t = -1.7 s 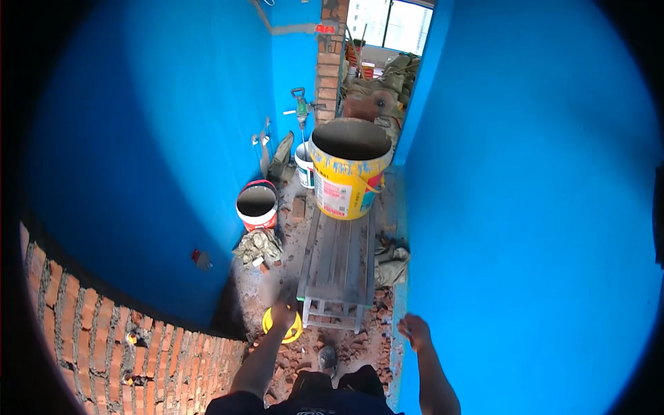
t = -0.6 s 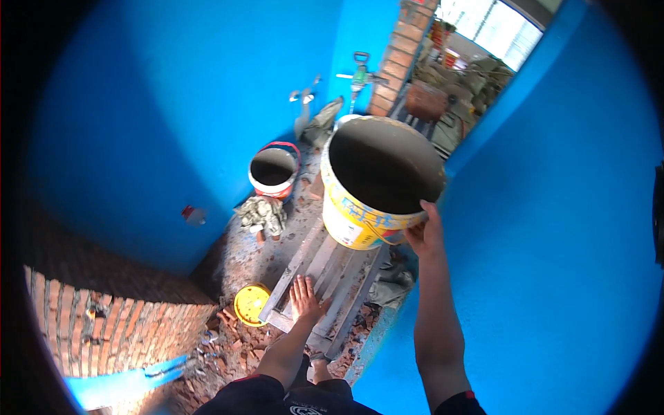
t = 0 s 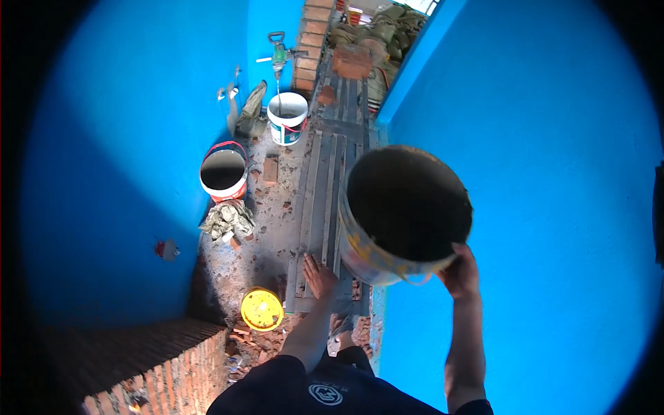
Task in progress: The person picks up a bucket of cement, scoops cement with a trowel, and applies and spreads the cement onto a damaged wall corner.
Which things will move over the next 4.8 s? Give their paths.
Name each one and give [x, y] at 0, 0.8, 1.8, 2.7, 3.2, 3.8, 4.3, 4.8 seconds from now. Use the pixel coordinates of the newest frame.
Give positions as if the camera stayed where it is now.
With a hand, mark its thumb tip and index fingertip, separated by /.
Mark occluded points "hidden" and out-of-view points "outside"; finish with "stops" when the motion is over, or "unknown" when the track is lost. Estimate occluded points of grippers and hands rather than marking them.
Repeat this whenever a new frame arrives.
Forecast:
large yellow cement bucket: [404, 215] outside [330, 414] [361, 348] [362, 351] [366, 360] stops
green-handled trowel: hidden [376, 401] [328, 410] [366, 342] [372, 346] [348, 350] [372, 348] [360, 342]
left hand: [326, 268]/[311, 255] [320, 252]/[298, 238] [311, 359]/[309, 354] [360, 333]/[367, 328] [368, 342]/[376, 335] [370, 354]/[386, 347] [367, 357]/[385, 355] [370, 352]/[386, 350]
right hand: [455, 246]/[444, 238] outside outside [341, 365]/[337, 363] [365, 349]/[369, 349] [346, 344]/[345, 342] [364, 348]/[365, 347] [347, 351]/[348, 349]

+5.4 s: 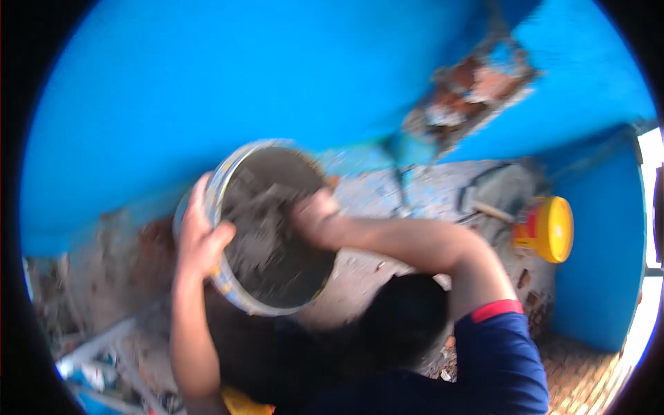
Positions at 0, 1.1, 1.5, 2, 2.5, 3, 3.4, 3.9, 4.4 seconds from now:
large yellow cement bucket: [265, 228] [267, 236] [254, 232] [258, 234] [256, 235] [254, 235] [256, 234] [253, 235] [251, 236]
green-handled trowel: [282, 197] [295, 239] [389, 246] [458, 158] [480, 163] [450, 188] [455, 171] [460, 173] [446, 238]
left hand: [224, 230]/[212, 177] [230, 212]/[211, 181] [190, 211]/[182, 188] [194, 220]/[180, 191] unknown
right hand: [307, 228]/[307, 225] [336, 253]/[335, 240] [427, 272]/[431, 263] [488, 152]/[489, 161] [514, 174]/[513, 185] [482, 206]/[477, 194] [485, 196]/[481, 186] [481, 207]/[482, 195] [489, 233]/[484, 225]

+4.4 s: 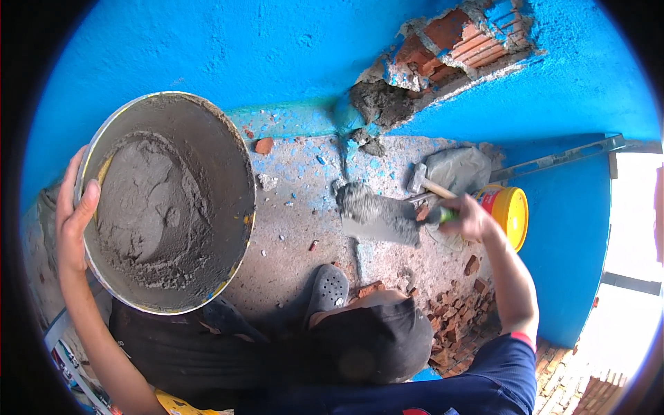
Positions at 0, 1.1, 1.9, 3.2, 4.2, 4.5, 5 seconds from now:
green-handled trowel: [395, 219] [375, 179] [412, 171] [373, 179] [339, 193] [391, 177] [372, 186]
right hand: [446, 219]/[440, 209] [369, 204]/[370, 207] [433, 209]/[430, 212] [368, 208]/[376, 209] [331, 229]/[346, 220] [371, 209]/[385, 204] [358, 230]/[372, 220]

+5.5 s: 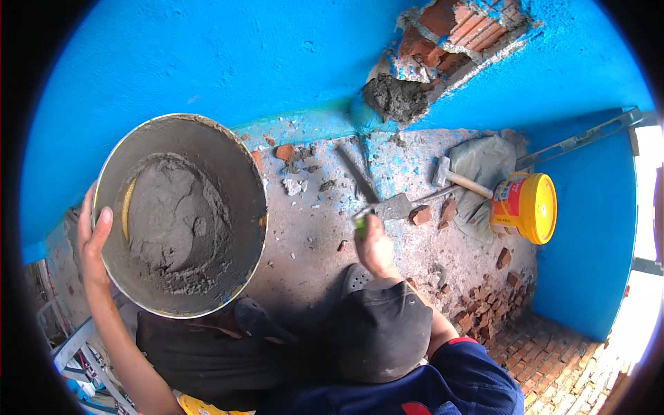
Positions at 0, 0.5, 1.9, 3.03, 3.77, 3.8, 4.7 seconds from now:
large yellow cement bucket: [181, 216] [173, 227] [183, 218] [173, 220] [175, 216] [176, 216] [159, 229]
green-handled trowel: [362, 187] [322, 177] [410, 202] [467, 148] [506, 76] [511, 77] [488, 80]
left hand: [103, 209]/[102, 180] [121, 207]/[117, 178] [119, 209]/[114, 176] [113, 216]/[108, 182] [114, 213]/[108, 181] [114, 213]/[108, 181] [108, 222]/[105, 188]
right hand: [357, 233]/[367, 219] [362, 231]/[361, 214] [461, 247]/[461, 232] [498, 188]/[508, 170] [541, 134]/[555, 123] [546, 137]/[561, 126] [486, 147]/[503, 144]

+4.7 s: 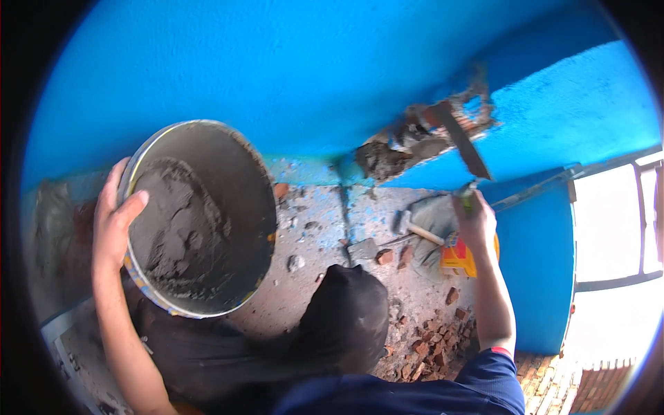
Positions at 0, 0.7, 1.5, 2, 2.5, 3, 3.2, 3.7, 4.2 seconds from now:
large yellow cement bucket: [198, 219] [222, 224] [232, 223] [224, 219] [225, 216] [215, 212] [217, 213] [226, 213] [220, 214]
green-handled trowel: [466, 156] [226, 194] [311, 237] [408, 326] [421, 195] [394, 221] [369, 224] [388, 194] [396, 256]
left hand: [142, 192]/[140, 155] [198, 205]/[177, 156] [196, 192]/[184, 153] [174, 201]/[161, 161] [163, 205]/[149, 166] [154, 202]/[143, 165] [150, 205]/[140, 167] [161, 199]/[147, 162] [158, 191]/[149, 162]
right hand: [457, 200]/[468, 199] [246, 240]/[246, 234] [356, 270]/[357, 263] [423, 361]/[421, 361] [447, 205]/[445, 214] [410, 249]/[409, 249] [392, 244]/[392, 243] [416, 214]/[413, 210] [435, 262]/[430, 254]

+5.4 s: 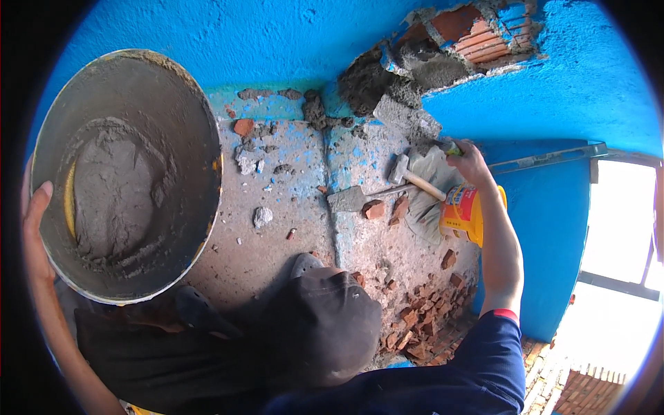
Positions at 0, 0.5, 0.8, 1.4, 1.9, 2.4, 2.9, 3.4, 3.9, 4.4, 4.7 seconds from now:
large yellow cement bucket: hidden [128, 174] [128, 173] [119, 174] [120, 175] [122, 173] [120, 174] [123, 172] [116, 177] stops
green-handled trowel: [416, 124] [450, 136] [420, 198] [432, 145] [328, 177] [320, 157] [314, 130] [310, 139] [343, 221] [480, 130] [411, 161]
right hand: [450, 160]/[449, 141] [478, 180]/[477, 165] [469, 220]/[465, 203] [453, 200]/[449, 196] [344, 204]/[349, 213] [325, 187]/[327, 192] [316, 162]/[324, 170] [314, 182]/[323, 180] [422, 290]/[401, 277] [508, 195]/[486, 190] [422, 211]/[415, 222]

